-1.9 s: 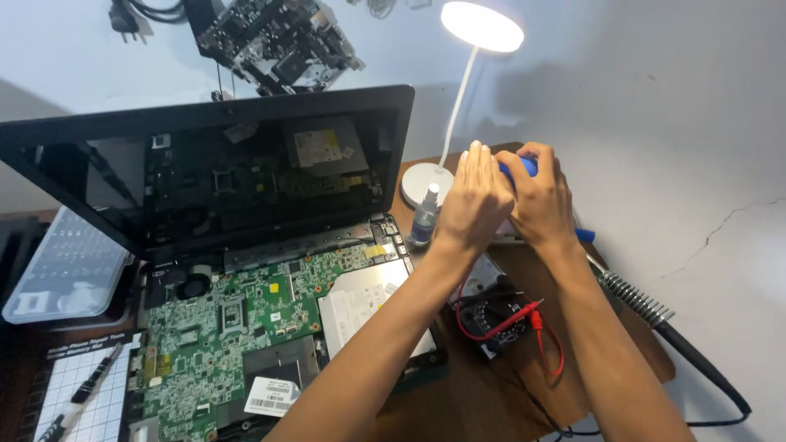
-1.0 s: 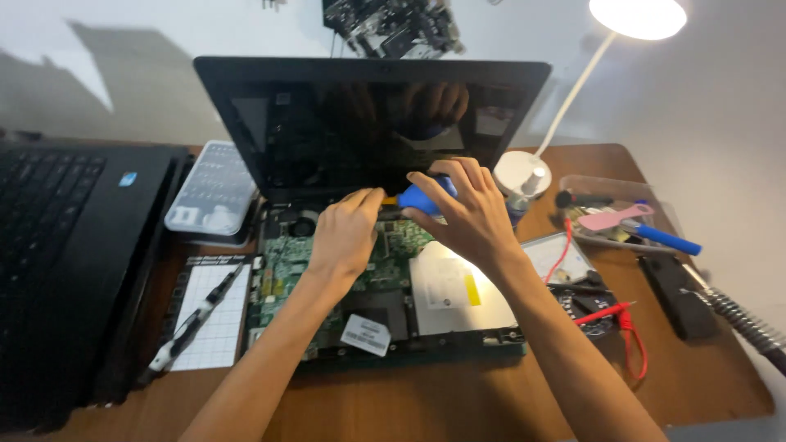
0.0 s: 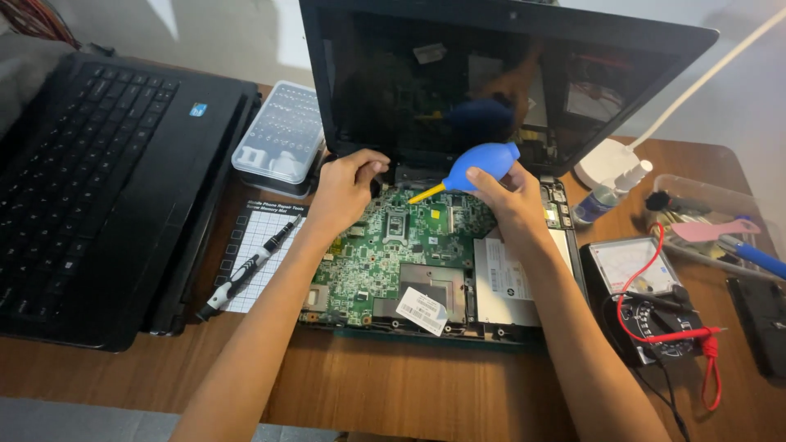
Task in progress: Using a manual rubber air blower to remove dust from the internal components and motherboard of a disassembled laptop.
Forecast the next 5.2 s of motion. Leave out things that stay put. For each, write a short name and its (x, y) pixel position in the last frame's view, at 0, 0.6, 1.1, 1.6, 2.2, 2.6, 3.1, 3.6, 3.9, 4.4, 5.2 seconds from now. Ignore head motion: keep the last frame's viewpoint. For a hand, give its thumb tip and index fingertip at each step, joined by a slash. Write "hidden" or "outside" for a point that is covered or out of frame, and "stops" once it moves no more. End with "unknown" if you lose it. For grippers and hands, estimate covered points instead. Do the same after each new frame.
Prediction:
blue rubber air blower with yellow nozzle: (479, 168) (466, 192) (456, 191) (422, 174) (411, 187) (403, 190) (424, 178) (412, 190) (407, 199) (400, 209) (402, 212)
left hand: (376, 161)/(392, 160) (373, 165)/(395, 164) (356, 140)/(390, 156) (338, 145)/(387, 159) (344, 149)/(387, 157) (336, 154)/(381, 156) (340, 155)/(387, 157) (346, 155)/(392, 161) stops
right hand: (460, 172)/(471, 165) (454, 197)/(476, 192) (443, 197)/(462, 185) (406, 190)/(427, 154) (401, 192)/(413, 174) (388, 212)/(403, 169) (411, 188)/(424, 174) (402, 193)/(412, 185) (393, 201)/(416, 205) (391, 220)/(404, 207) (390, 220)/(400, 213)

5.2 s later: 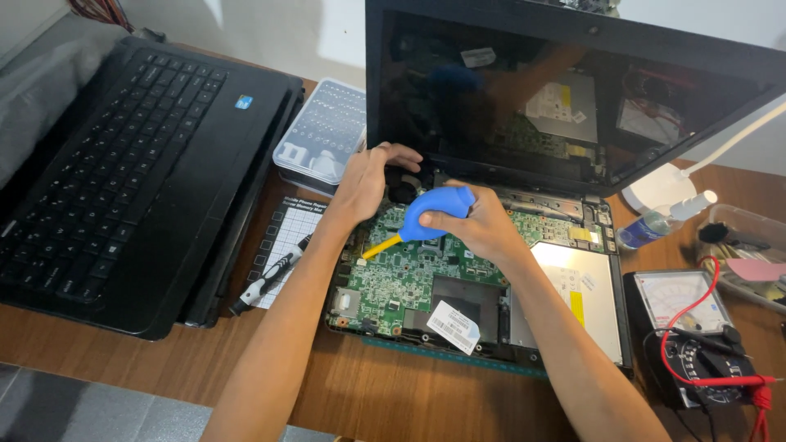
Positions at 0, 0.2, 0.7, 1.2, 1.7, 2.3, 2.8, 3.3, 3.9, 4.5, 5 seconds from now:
blue rubber air blower with yellow nozzle: (434, 211) (432, 212) (422, 211) (432, 218) (416, 231) (444, 217) (439, 222) (429, 233) (416, 243) (456, 206) (488, 189)
left hand: (382, 144)/(428, 156) (382, 147)/(428, 156) (383, 148)/(427, 159) (383, 149)/(428, 163) (383, 145)/(425, 157) (388, 146)/(425, 156) (386, 145)/(426, 159) (384, 140)/(425, 156) (384, 142)/(425, 158) (391, 149)/(425, 164) (413, 166)/(428, 158)
right hand: (420, 218)/(431, 212) (419, 222)/(428, 209) (417, 231)/(418, 196) (422, 227)/(425, 212) (403, 238)/(413, 232) (425, 225)/(426, 211) (420, 233)/(431, 216) (421, 229)/(426, 233) (401, 248)/(410, 240) (438, 221)/(445, 195) (482, 194)/(489, 178)

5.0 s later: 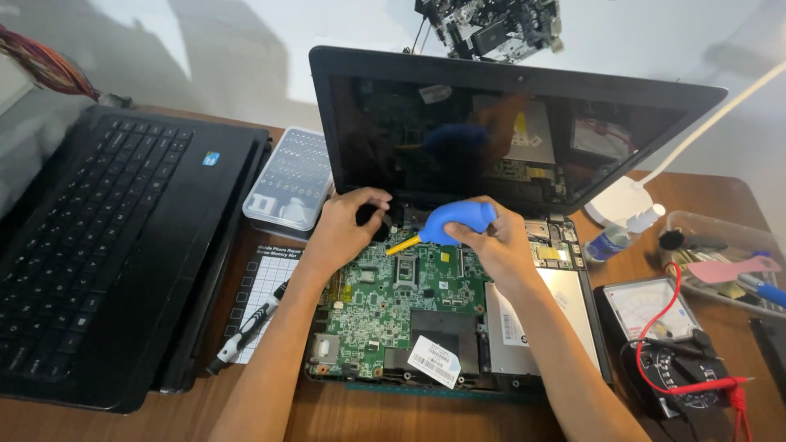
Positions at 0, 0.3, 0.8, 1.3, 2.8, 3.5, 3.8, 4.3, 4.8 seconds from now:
blue rubber air blower with yellow nozzle: (453, 222) (443, 216) (477, 204) (464, 211) (465, 210) (464, 210) (476, 209) (469, 209) (467, 210)
left hand: (379, 206)/(393, 197) (380, 211)/(391, 201) (377, 211)/(392, 197) (381, 214)/(393, 197) (390, 218)/(392, 196) stops
right hand: (448, 228)/(453, 211) (431, 236)/(445, 198) (466, 210)/(478, 205) (453, 212)/(469, 200) (450, 211)/(468, 194) (433, 222)/(465, 189) (444, 211)/(475, 189) (435, 215)/(464, 193) (433, 215)/(466, 192)

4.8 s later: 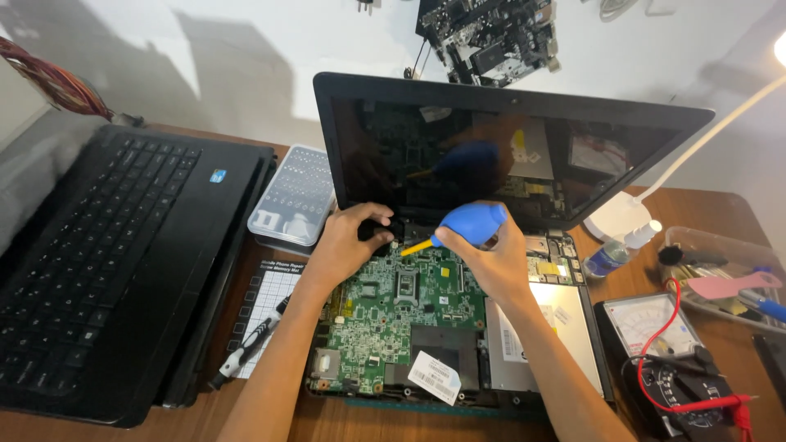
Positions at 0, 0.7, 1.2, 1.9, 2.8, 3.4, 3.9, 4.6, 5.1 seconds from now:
blue rubber air blower with yellow nozzle: (467, 226) (462, 224) (461, 225) (456, 234) (452, 231) (448, 244) (444, 242) (442, 247) (443, 240)
left hand: (390, 235)/(393, 213) (390, 231)/(395, 215) (389, 231)/(396, 214) (384, 227)/(393, 214) (375, 218)/(393, 214) stops
right hand: (433, 231)/(465, 208) (435, 230)/(463, 199) (431, 233)/(462, 200) (430, 243)/(454, 212) (431, 247)/(488, 185) (434, 242)/(437, 229) (420, 256)/(434, 224) (444, 261)/(437, 225) (435, 260)/(470, 194)

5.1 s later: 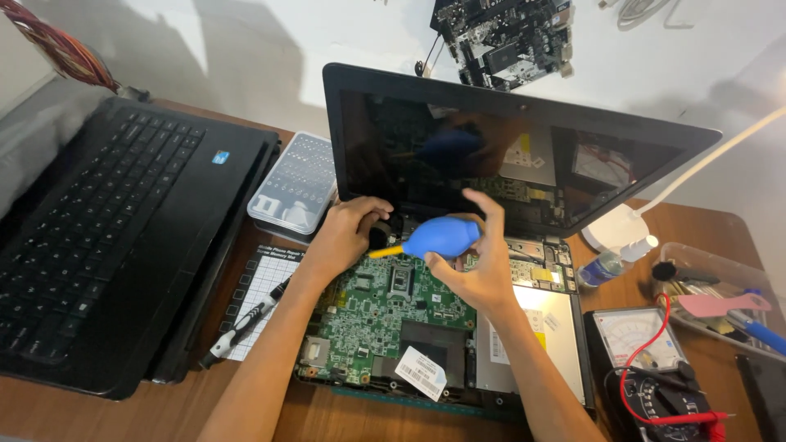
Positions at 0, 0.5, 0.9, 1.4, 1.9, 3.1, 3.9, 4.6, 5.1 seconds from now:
blue rubber air blower with yellow nozzle: (438, 238) (448, 237) (444, 237) (443, 238) (437, 246) (453, 236) (445, 238) (417, 255) (413, 254)
left hand: (376, 213)/(391, 213) (376, 213)/(393, 211) (375, 214)/(392, 211) (375, 213)/(391, 212) (376, 212)/(391, 212) (374, 212)/(391, 208) (374, 214)/(391, 209) (376, 199)/(391, 208) (333, 184)/(389, 204)
right hand: (429, 257)/(469, 194) (431, 250)/(443, 225) (428, 247)/(440, 218) (430, 244)/(438, 222) (417, 256)/(436, 243) (424, 234)/(450, 238) (417, 255)/(440, 226) (402, 277)/(411, 237) (395, 280)/(408, 230)

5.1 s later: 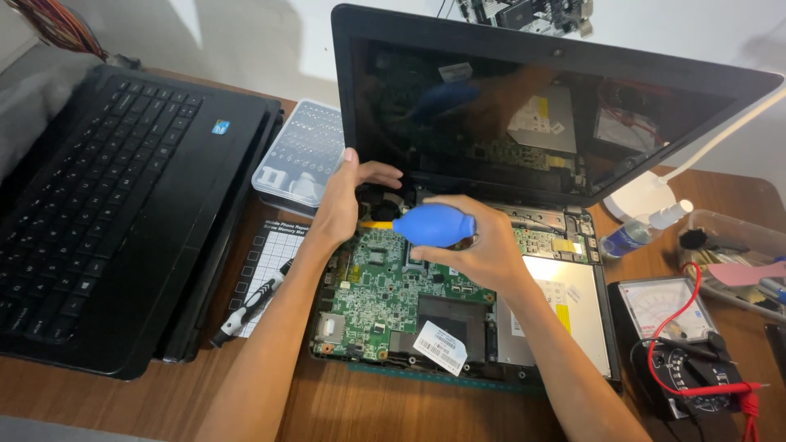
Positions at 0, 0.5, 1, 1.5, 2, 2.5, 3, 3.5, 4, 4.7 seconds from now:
blue rubber air blower with yellow nozzle: (431, 225) (425, 232) (423, 235) (423, 238) (435, 236) (436, 220) (453, 212) (459, 212) (458, 220) (441, 235)
left hand: (344, 151)/(402, 174) (338, 153)/(404, 176) (340, 154)/(404, 177) (346, 153)/(406, 176) (352, 155)/(407, 177) (362, 155)/(408, 180) (380, 159)/(406, 178) (396, 169)/(406, 182) stops
right hand: (412, 252)/(425, 200) (407, 256)/(423, 219) (405, 263)/(416, 215) (408, 274)/(415, 217) (422, 258)/(439, 211) (432, 228)/(447, 188) (440, 222)/(449, 201) (443, 220)/(452, 197) (429, 229)/(447, 221) (419, 243)/(442, 238)

